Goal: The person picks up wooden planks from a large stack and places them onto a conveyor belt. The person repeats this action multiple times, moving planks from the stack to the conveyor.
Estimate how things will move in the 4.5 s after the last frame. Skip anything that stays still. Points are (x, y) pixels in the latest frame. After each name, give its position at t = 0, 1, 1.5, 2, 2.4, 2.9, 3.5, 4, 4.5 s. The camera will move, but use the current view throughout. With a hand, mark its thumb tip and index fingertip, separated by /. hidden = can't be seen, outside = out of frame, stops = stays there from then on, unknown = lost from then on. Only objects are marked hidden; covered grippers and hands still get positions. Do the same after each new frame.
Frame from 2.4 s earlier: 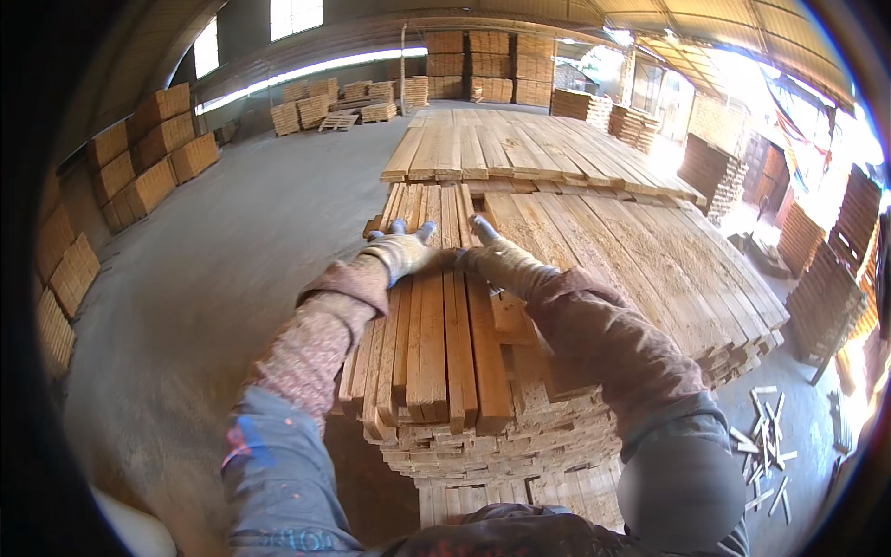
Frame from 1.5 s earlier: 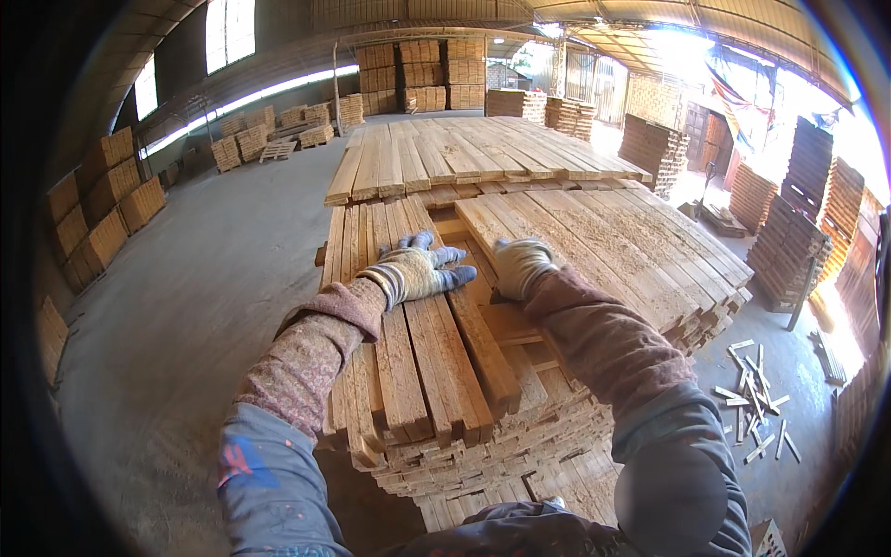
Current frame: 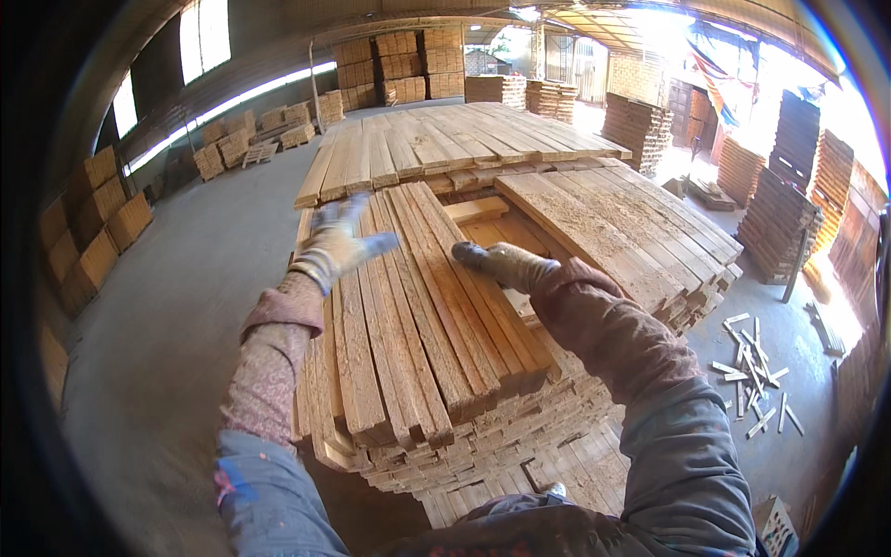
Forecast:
bundle of wooden planks: (415, 292) (405, 293) (398, 295) (381, 299) (405, 302) (426, 289) (415, 300) (432, 274) (550, 252)
left hand: (399, 239)/(363, 204) (302, 268)/(300, 272) (303, 273)/(303, 275) (286, 281)/(285, 282) (311, 271)/(313, 275) (294, 255)/(315, 259) (289, 284)/(293, 280) (354, 288)/(358, 282) (521, 299)/(531, 298)
right hand: (456, 241)/(467, 266) (582, 224)/(591, 220) (617, 225)/(625, 200) (628, 214)/(636, 187) (624, 210)/(630, 202) (504, 245)/(520, 233) (510, 250)/(495, 248) (545, 206)/(532, 190) (667, 241)/(657, 233)

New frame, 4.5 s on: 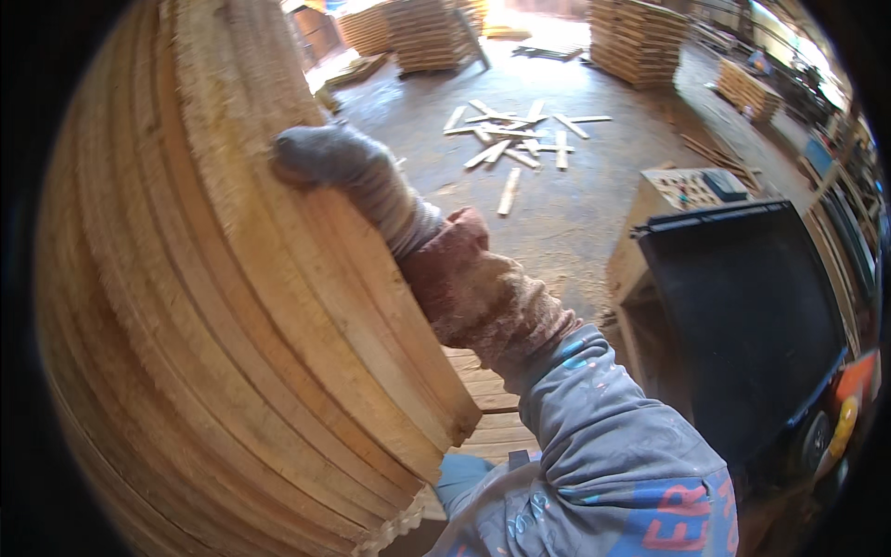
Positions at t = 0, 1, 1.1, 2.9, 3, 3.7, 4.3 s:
bundle of wooden planks: (223, 306) (699, 287) (698, 283) hidden hidden hidden hidden
bundle of wooden planks: hidden hidden hidden (82, 123) (82, 123) (85, 129) (63, 382)
left hand: (271, 347)/(277, 329) (689, 238)/(669, 223) (689, 234)/(671, 218) unknown
right hand: (283, 148)/(266, 156) (721, 340)/(727, 349) (720, 335)/(726, 344) (105, 154)/(90, 144) (103, 137)/(91, 126) (92, 129)/(103, 126) unknown

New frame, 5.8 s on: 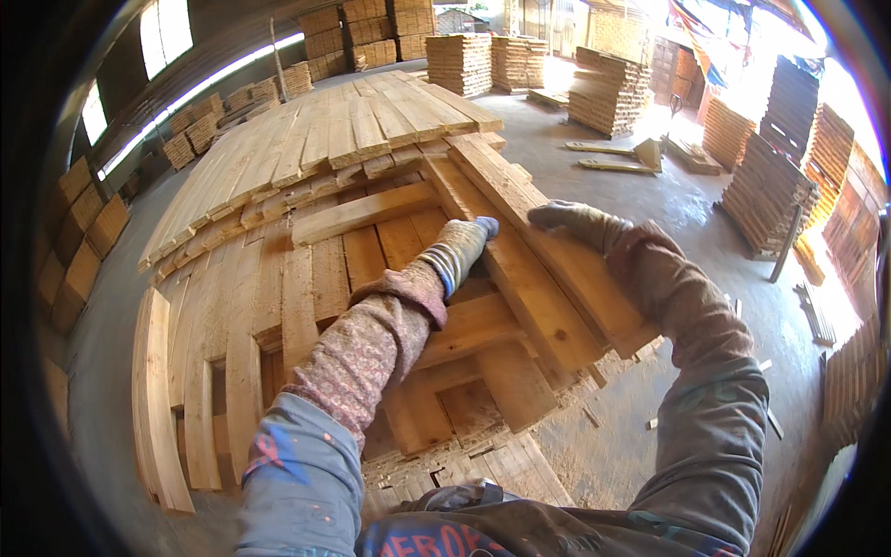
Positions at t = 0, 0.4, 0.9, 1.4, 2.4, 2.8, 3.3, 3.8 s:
few wooden planks: (543, 251) (501, 259) (212, 361) (189, 393) hidden hidden hidden hidden
wooden plank: (466, 327) (466, 327) (466, 327) (466, 327) (350, 286) (384, 318) (300, 351) (337, 322)
small stack of wooden planks: hidden hidden hidden hidden (568, 257) (570, 252) (550, 267) (490, 272)
left hand: (497, 221)/(480, 233) (459, 174)/(478, 209) (137, 390)/(129, 382) (143, 375)/(112, 322) (361, 290)/(356, 300) (384, 321)/(372, 312) (279, 350)/(295, 353) (312, 327)/(321, 320)
right hand: (532, 211)/(528, 218) (499, 240)/(476, 210) (156, 350)/(185, 283) (377, 355)/(336, 271) (561, 230)/(557, 237) (567, 223)/(563, 224) (570, 232)/(545, 228) (494, 245)/(481, 245)

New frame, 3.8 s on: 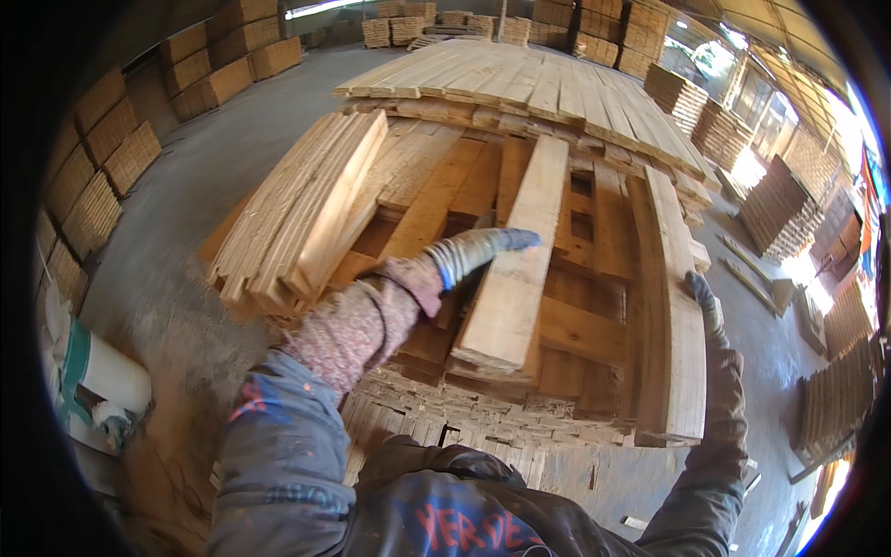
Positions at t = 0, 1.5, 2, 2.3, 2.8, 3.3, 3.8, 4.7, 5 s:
bundle of wooden planks: (299, 202) (347, 230) (332, 220) (326, 219) (330, 213) (331, 224) (472, 496) outside outside
small stack of wooden planks: (671, 299) (413, 228) hidden hidden hidden hidden hidden hidden hidden
wooden plank: hidden (558, 329) (582, 301) (462, 208) hidden hidden hidden hidden hidden
left hand: (532, 237)/(526, 238) (251, 202)/(253, 182) (245, 205)/(245, 186) (237, 184)/(252, 189) (232, 184)/(252, 192) (237, 199)/(242, 203) (418, 414)/(432, 403) outside outside
right hand: (692, 280)/(680, 273) (460, 241)/(491, 172) (631, 391)/(647, 316) (477, 161)/(481, 193) (511, 198)/(501, 175) (440, 212)/(436, 192) (528, 512)/(543, 501) outside outside

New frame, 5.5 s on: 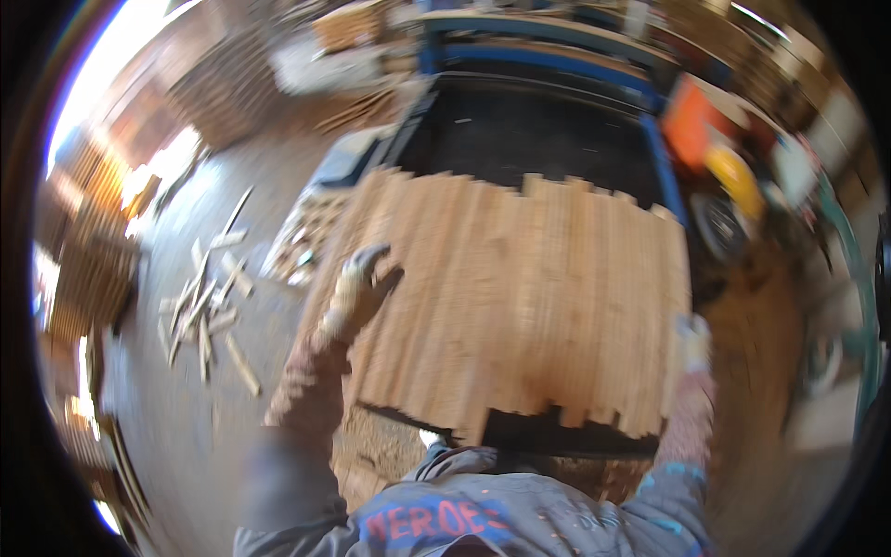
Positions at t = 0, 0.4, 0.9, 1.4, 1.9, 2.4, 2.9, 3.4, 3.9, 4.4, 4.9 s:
bundle of wooden planks: (404, 292) (469, 126) (469, 126) (469, 126) hidden hidden hidden hidden hidden hidden hidden
bundle of wooden planks: (585, 299) (604, 146) (604, 146) (604, 146) hidden hidden hidden hidden hidden hidden hidden
left hand: (395, 276)/(384, 253) (322, 258)/(315, 264) (287, 443)/(290, 452) outside outside unknown
right hand: (681, 317)/(683, 314) (691, 324)/(700, 313) (570, 322)/(582, 294) (481, 423)/(468, 397) (345, 532)/(330, 530) unknown

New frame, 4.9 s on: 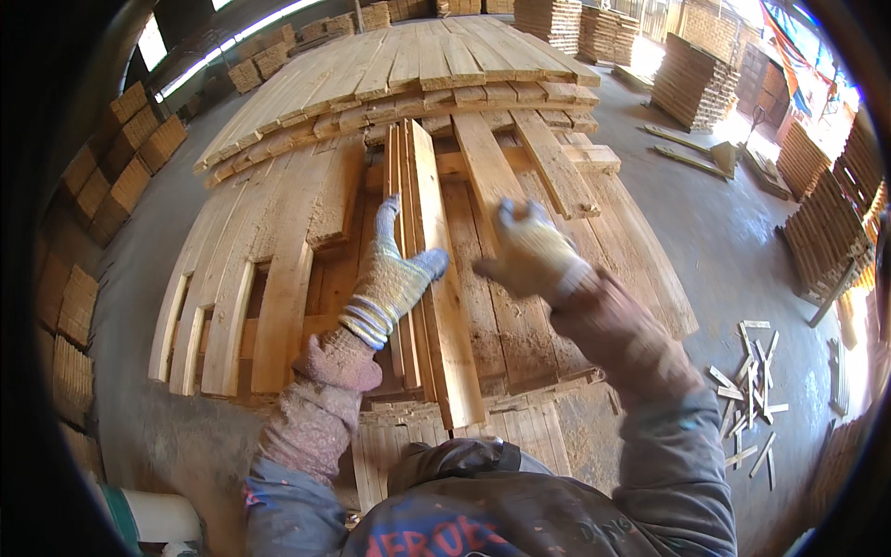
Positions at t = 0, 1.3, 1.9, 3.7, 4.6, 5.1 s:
bundle of wooden planks: (425, 265) (508, 241) (494, 206) (539, 267) (158, 339) (158, 339)
left hand: (451, 251)/(409, 193) (539, 247)/(482, 178) (547, 254)/(520, 187) (361, 228)/(347, 190) (180, 272)/(176, 263) (170, 285)/(179, 280)
right hand: (502, 265)/(521, 202) (544, 341)/(553, 325) (558, 189)/(544, 157) (560, 215)/(590, 154) (236, 266)/(251, 266) (227, 269)/(268, 241)

